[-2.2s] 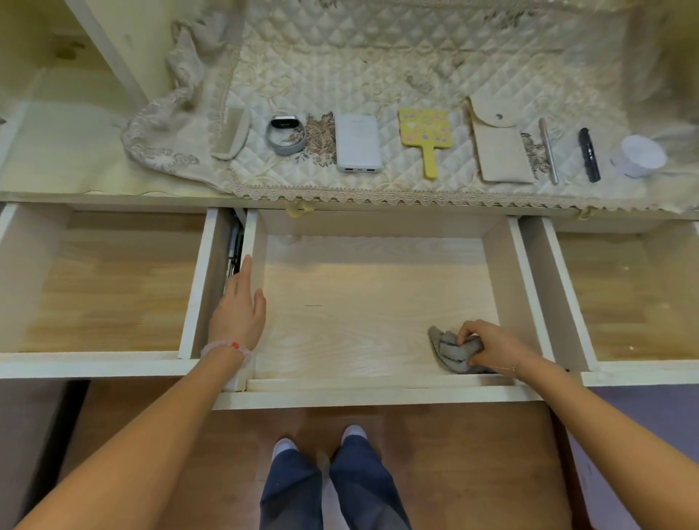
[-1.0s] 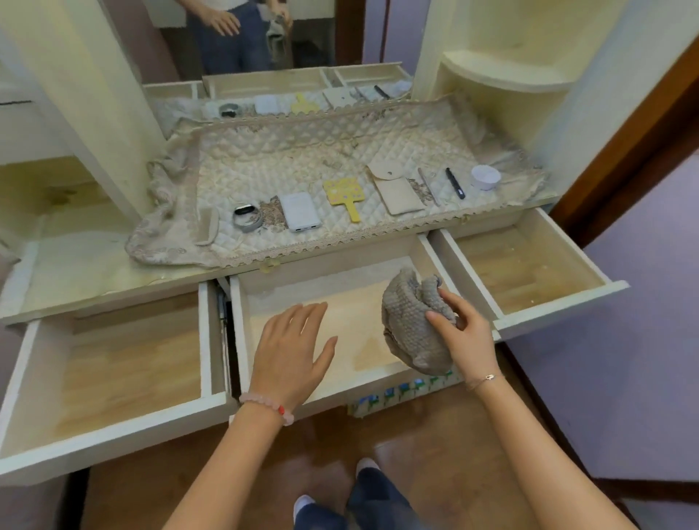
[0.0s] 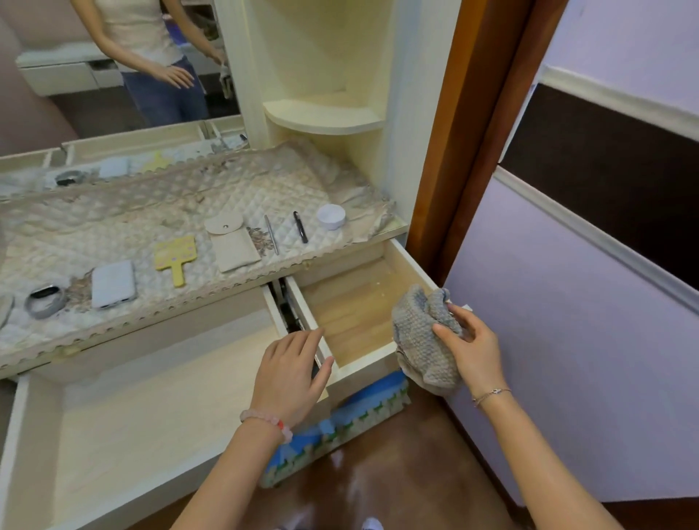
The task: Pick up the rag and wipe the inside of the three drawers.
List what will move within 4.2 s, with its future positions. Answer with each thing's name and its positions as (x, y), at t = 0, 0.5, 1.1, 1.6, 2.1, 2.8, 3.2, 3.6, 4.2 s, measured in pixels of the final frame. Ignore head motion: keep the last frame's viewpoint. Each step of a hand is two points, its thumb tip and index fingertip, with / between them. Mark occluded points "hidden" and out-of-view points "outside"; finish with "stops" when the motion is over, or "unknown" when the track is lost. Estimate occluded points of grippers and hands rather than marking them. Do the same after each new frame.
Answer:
gray cleaning rag: (425, 340) (406, 279) (376, 287) (371, 292) (384, 291) (343, 301) (388, 286) (380, 281) (332, 299)
left hand: (331, 354)/(321, 334) (335, 308)/(324, 301) (323, 302)/(315, 301) (315, 312)/(300, 291) (313, 306)/(294, 282) (315, 300)/(293, 283) stops
right hand: (433, 324)/(442, 302) (414, 264)/(421, 248) (374, 279)/(380, 269) (356, 304)/(350, 284) (377, 279)/(369, 266) (332, 305)/(324, 290) (384, 275)/(378, 263) (373, 267)/(377, 256) (320, 296)/(316, 284)

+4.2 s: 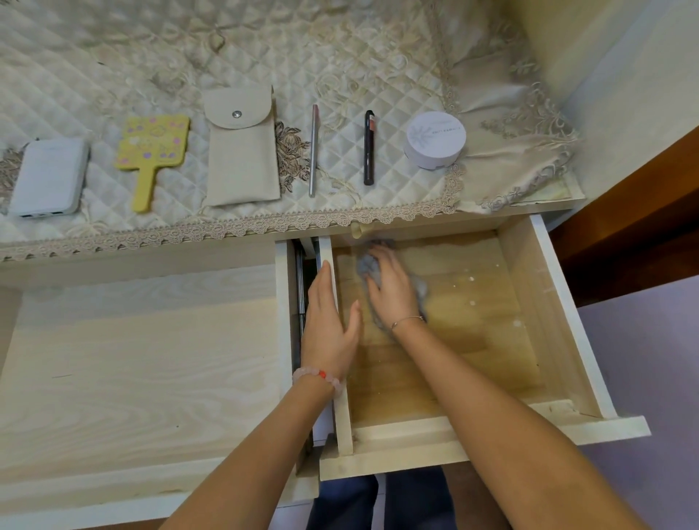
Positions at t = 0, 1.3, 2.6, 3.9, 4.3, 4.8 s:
gray cleaning rag: (386, 282) (500, 329) (377, 389) (481, 361) (497, 337) (573, 381)
left hand: (357, 298)/(326, 257) (355, 296)/(324, 257) (351, 293)/(323, 255) (356, 300)/(324, 256) (371, 324)/(354, 281) (374, 406)/(344, 329)
right hand: (370, 273)/(370, 250) (494, 326)/(480, 290) (386, 406)/(354, 376) (484, 356)/(468, 333) (507, 327)/(509, 280) (600, 359)/(606, 299)

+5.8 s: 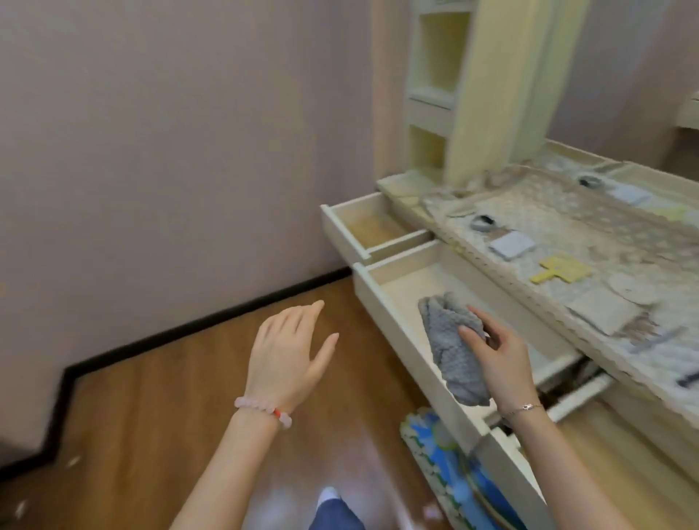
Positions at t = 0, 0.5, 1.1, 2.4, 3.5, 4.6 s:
gray cleaning rag: (454, 349) (232, 334) (13, 335) outside outside outside
left hand: (334, 334)/(318, 309) (87, 381)/(73, 366) outside outside outside outside
right hand: (458, 327)/(461, 305) (216, 314)/(213, 295) outside outside outside outside

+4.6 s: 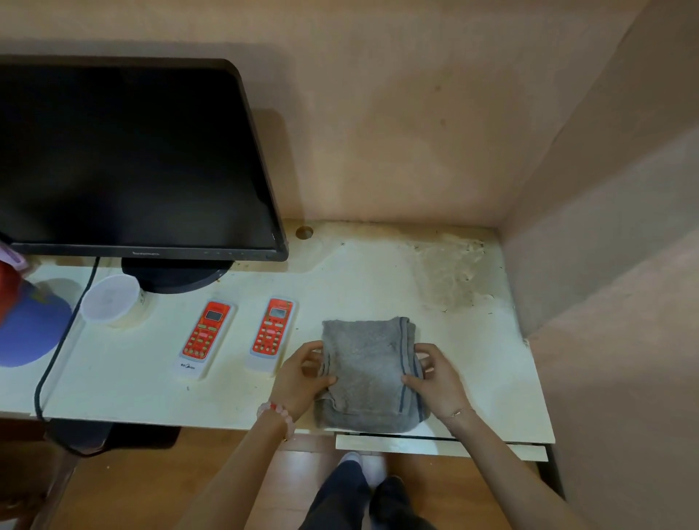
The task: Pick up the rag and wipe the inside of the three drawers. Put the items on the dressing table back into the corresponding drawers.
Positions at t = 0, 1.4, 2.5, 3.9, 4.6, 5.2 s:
gray cleaning rag: (370, 373) (383, 387) (383, 387) hidden hidden hidden
left hand: (335, 377)/(329, 349) (350, 273)/(335, 245) (641, 424)/(649, 368) unknown
right hand: (403, 375)/(407, 350) (470, 273)/(486, 231) outside unknown

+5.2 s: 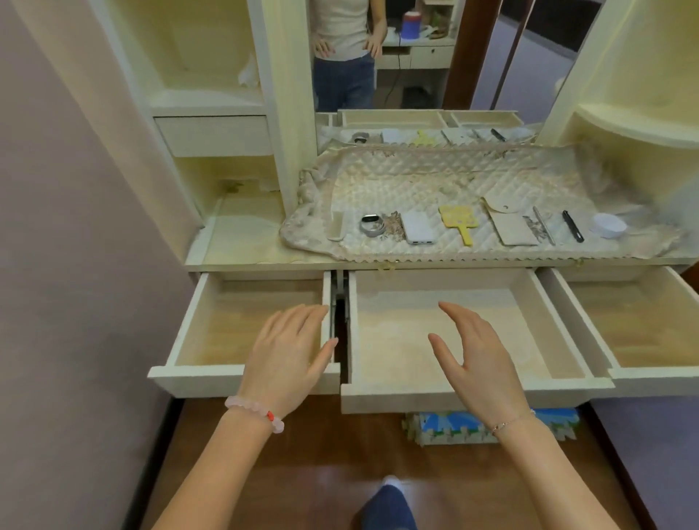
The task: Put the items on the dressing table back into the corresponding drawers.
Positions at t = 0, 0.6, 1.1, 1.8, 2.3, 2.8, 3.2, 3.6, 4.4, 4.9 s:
smartwatch with gray band: (371, 225) (371, 225) (371, 225) (371, 225) (377, 225) (380, 221) (377, 220) (376, 218) (340, 261) (243, 306)
white power bank: (417, 227) (417, 227) (417, 227) (417, 227) (417, 226) (418, 229) (423, 231) (430, 224) (403, 254) (313, 297)
left hand: (334, 338)/(324, 313) (391, 281)/(379, 269) (391, 239)/(382, 235) (370, 226)/(355, 224) (370, 227)/(361, 226) (379, 227)/(370, 222) (376, 225)/(369, 217) (374, 221)/(368, 214) (331, 263)/(326, 255) (236, 305)/(231, 301)
right hand: (431, 335)/(437, 300) (462, 278)/(465, 257) (443, 231)/(444, 223) (424, 226)/(436, 226) (415, 233)/(424, 233) (419, 233)/(426, 236) (424, 238)/(432, 237) (432, 229)/(437, 230) (405, 260)/(410, 260) (316, 301)/(323, 298)

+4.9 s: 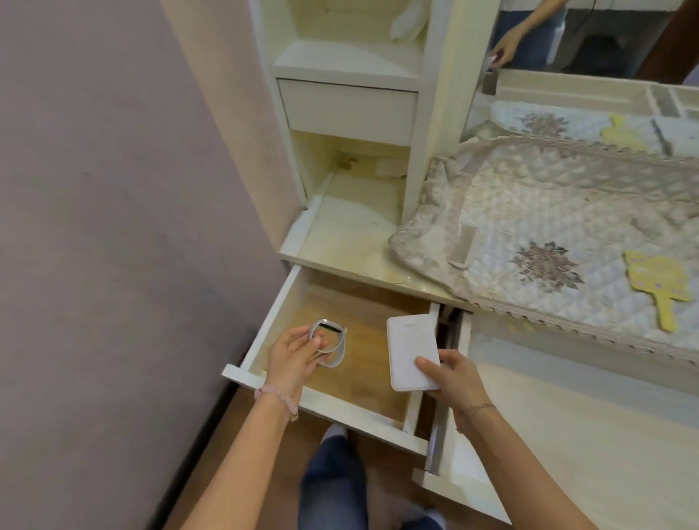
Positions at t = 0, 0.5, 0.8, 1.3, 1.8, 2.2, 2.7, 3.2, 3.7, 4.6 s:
smartwatch with gray band: (328, 342) (322, 321) (329, 318) (329, 323) stops
white power bank: (413, 352) (375, 343) (374, 335) (370, 337) stops
left hand: (320, 337)/(316, 327) (318, 317)/(318, 310) (325, 313)/(325, 307) (325, 322)/(320, 315) (318, 332)/(320, 322) (316, 329)/(321, 321) (322, 293)/(320, 279) (348, 266)/(347, 251) (403, 279)/(402, 255) (619, 328)/(585, 299)
right hand: (416, 357)/(424, 353) (373, 347)/(388, 354) (372, 342)/(385, 349) (369, 342)/(381, 347) (378, 347)/(389, 351) (385, 351)/(390, 349) (393, 307)/(411, 288) (428, 285)/(457, 259) (512, 310)/(542, 288) outside

